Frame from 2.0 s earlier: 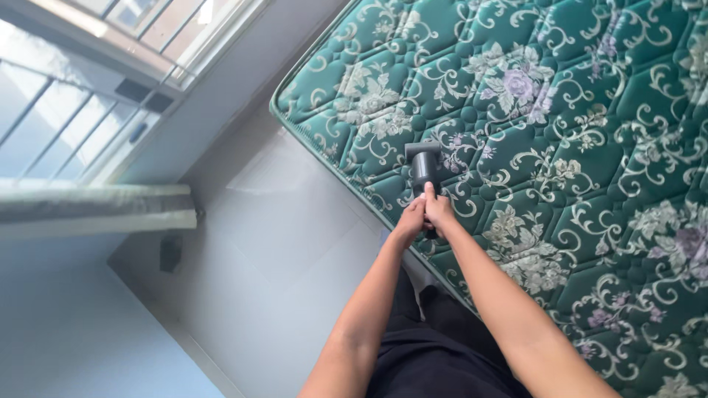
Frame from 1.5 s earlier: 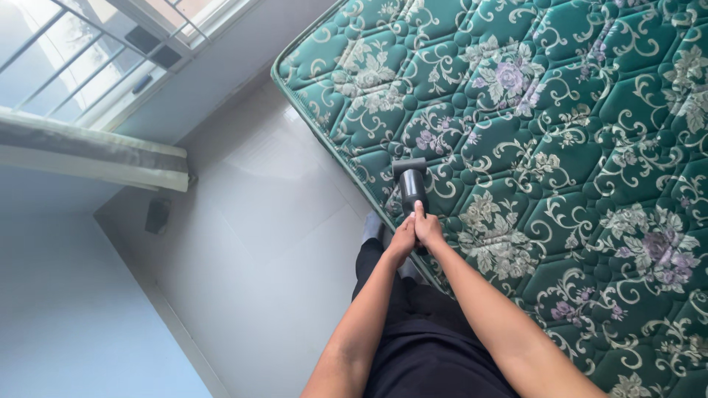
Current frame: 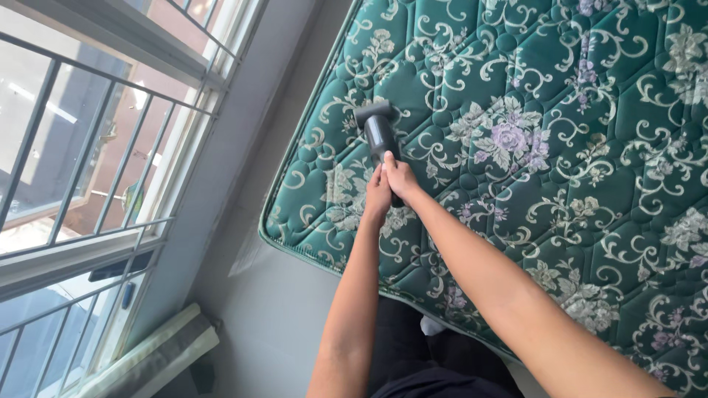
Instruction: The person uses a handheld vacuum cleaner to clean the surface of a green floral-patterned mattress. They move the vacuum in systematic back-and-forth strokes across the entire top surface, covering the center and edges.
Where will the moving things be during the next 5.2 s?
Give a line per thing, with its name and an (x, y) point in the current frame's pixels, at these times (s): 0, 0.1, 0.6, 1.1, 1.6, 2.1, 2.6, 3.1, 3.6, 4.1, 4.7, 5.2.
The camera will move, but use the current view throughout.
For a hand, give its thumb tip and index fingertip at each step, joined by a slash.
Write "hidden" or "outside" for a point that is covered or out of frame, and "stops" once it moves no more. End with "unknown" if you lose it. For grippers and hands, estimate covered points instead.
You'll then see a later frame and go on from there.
dark gray handheld vacuum cleaner: (382, 139) (383, 140) (446, 230) (496, 318) (495, 311) (518, 229) (544, 174) (527, 229) (509, 333) (516, 346) (565, 249) (577, 240)
left hand: (384, 168)/(386, 163) (384, 171)/(387, 165) (443, 262)/(439, 252) (486, 344)/(482, 330) (488, 334)/(490, 326) (507, 256)/(501, 249) (532, 202)/(522, 197) (515, 255)/(511, 249) (495, 358)/(492, 347) (506, 362)/(505, 356) (554, 263)/(549, 260) (563, 257)/(563, 262)
right hand: (388, 152)/(383, 169) (389, 159)/(383, 177) (452, 246)/(440, 254) (500, 339)/(479, 338) (499, 333)/(484, 331) (526, 252)/(507, 251) (553, 193)/(536, 196) (532, 248)/(509, 253) (510, 358)/(491, 348) (521, 360)/(497, 364) (575, 257)/(555, 266) (590, 253)/(562, 265)

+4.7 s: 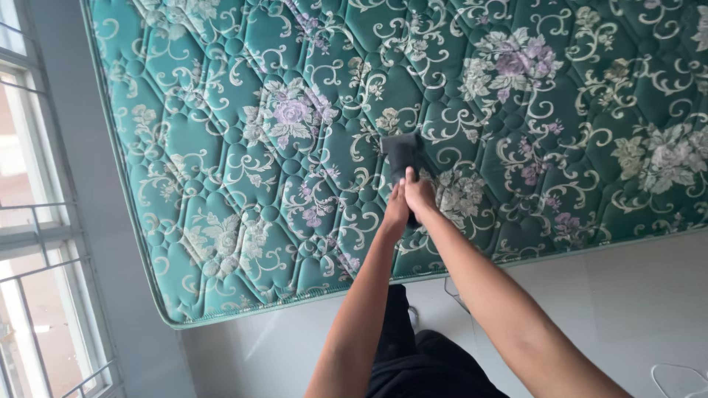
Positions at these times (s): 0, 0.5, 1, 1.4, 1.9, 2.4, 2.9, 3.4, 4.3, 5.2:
dark gray handheld vacuum cleaner: (405, 164) (405, 151) (437, 233) (472, 280) (468, 245) (457, 165) (443, 112) (453, 182) (404, 289) (304, 175)
left hand: (401, 182)/(406, 180) (406, 171)/(416, 174) (440, 246)/(449, 247) (466, 290)/(472, 284) (464, 261)/(473, 259) (456, 185)/(466, 183) (441, 138)/(450, 138) (452, 202)/(459, 201) (405, 302)/(420, 304) (305, 192)/(324, 188)
right hand: (409, 166)/(413, 181) (412, 156)/(412, 177) (450, 241)/(442, 258) (479, 299)/(473, 295) (470, 263)/(476, 260) (466, 176)/(471, 179) (450, 123)/(453, 133) (462, 195)/(465, 202) (408, 306)/(410, 311) (303, 182)/(316, 195)

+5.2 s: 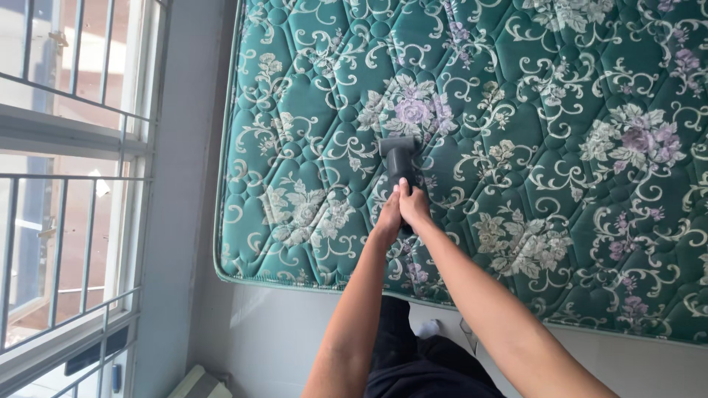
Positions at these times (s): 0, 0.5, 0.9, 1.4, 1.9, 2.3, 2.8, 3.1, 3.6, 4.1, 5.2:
dark gray handheld vacuum cleaner: (400, 171) (404, 208) (402, 278) (406, 307) (372, 265) (354, 206) (357, 163) (357, 136) (345, 132) (303, 197) (261, 300)
left hand: (396, 188)/(411, 190) (400, 225)/(416, 226) (403, 295)/(421, 295) (405, 321)/(421, 321) (374, 275)/(390, 280) (346, 223)/(361, 225) (350, 182)/(364, 186) (352, 155)/(365, 160) (338, 156)/(353, 160) (305, 217)/(319, 219) (253, 319)/(271, 313)
right hand: (402, 179)/(403, 194) (407, 216)/(411, 227) (408, 287)/(410, 293) (411, 318)/(410, 329) (379, 274)/(376, 284) (352, 215)/(352, 226) (356, 174)/(358, 189) (355, 142)/(358, 159) (341, 141)/(343, 162) (306, 205)/(319, 219) (254, 313)/(267, 316)

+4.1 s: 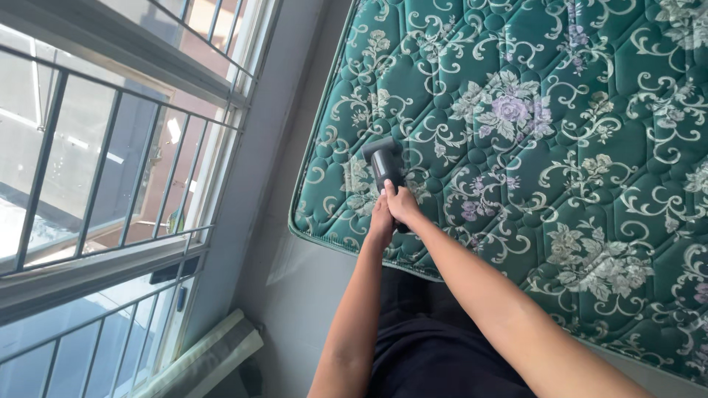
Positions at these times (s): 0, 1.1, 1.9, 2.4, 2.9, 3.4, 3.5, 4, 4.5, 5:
dark gray handheld vacuum cleaner: (386, 174) (327, 261) (337, 177) (334, 161) (347, 221) (367, 265) (367, 267) (358, 245) (342, 194) (332, 175)
left hand: (385, 193)/(397, 197) (317, 277)/(332, 276) (334, 197)/(350, 201) (333, 184)/(349, 185) (352, 241)/(366, 241) (371, 282)/(384, 282) (372, 283)/(384, 283) (358, 263)/(371, 263) (344, 213)/(359, 215) (334, 195)/(350, 197)
right hand: (388, 182)/(393, 199) (320, 271)/(328, 278) (339, 187)/(347, 201) (334, 171)/(345, 182) (352, 231)/(363, 241) (370, 279)/(377, 286) (370, 280)/(378, 288) (361, 255)/(370, 265) (347, 204)/(356, 216) (336, 184)/(348, 196)

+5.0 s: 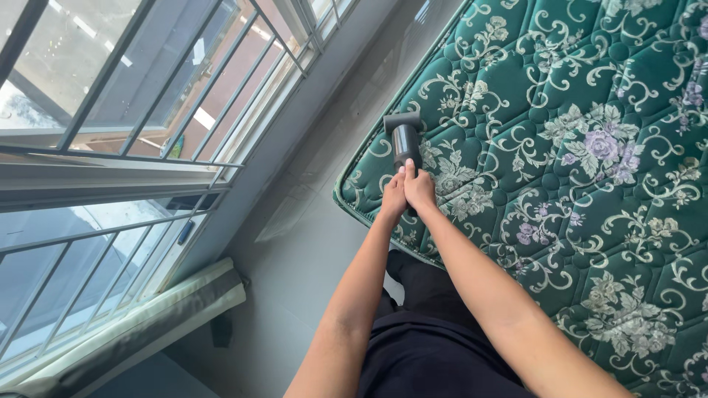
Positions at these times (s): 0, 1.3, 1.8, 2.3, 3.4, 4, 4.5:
dark gray handheld vacuum cleaner: (406, 149) (384, 239) (400, 175) (409, 139) (374, 221) (385, 189) (385, 185)
left hand: (402, 170)/(415, 178) (377, 253)/(388, 261) (388, 192)/(396, 200) (396, 160)/(405, 169) (318, 248)/(317, 242) (220, 201)/(180, 201) (218, 206)/(175, 203)
right hand: (409, 160)/(411, 176) (384, 250)/(384, 260) (399, 182)/(395, 198) (407, 149)/(405, 168) (371, 234)/(369, 245) (379, 203)/(378, 215) (378, 201)/(378, 212)

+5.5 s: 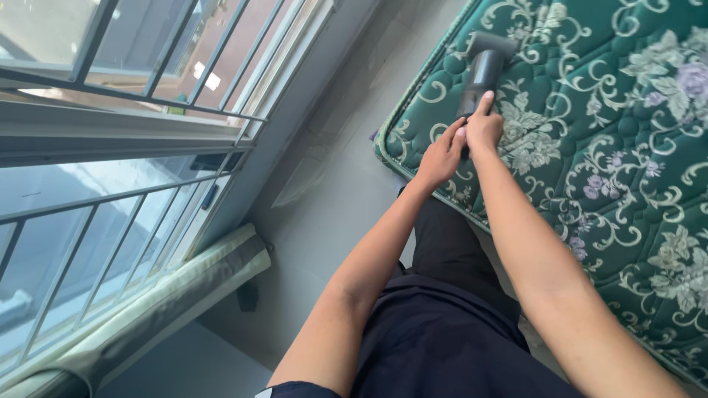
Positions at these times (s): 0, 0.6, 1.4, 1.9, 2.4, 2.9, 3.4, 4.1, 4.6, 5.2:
dark gray handheld vacuum cleaner: (480, 84) (435, 208) (510, 94) (501, 102) (443, 172) (459, 137) (466, 116) (466, 115) (455, 165) (451, 188)
left hand: (460, 134)/(461, 121) (408, 251)/(410, 236) (479, 138)/(483, 125) (466, 150)/(465, 142) (408, 217)/(410, 206) (325, 160)/(311, 150) (230, 149)/(193, 164) (237, 156)/(206, 164) (362, 199)/(354, 184) (423, 227)/(429, 215)
right hand: (488, 95)/(469, 124) (436, 211)/(420, 226) (508, 101)/(481, 126) (499, 113)/(471, 137) (439, 184)/(418, 200) (459, 151)/(439, 173) (466, 130)/(445, 154) (469, 129)/(448, 154) (461, 177)/(442, 200) (454, 200)/(434, 215)

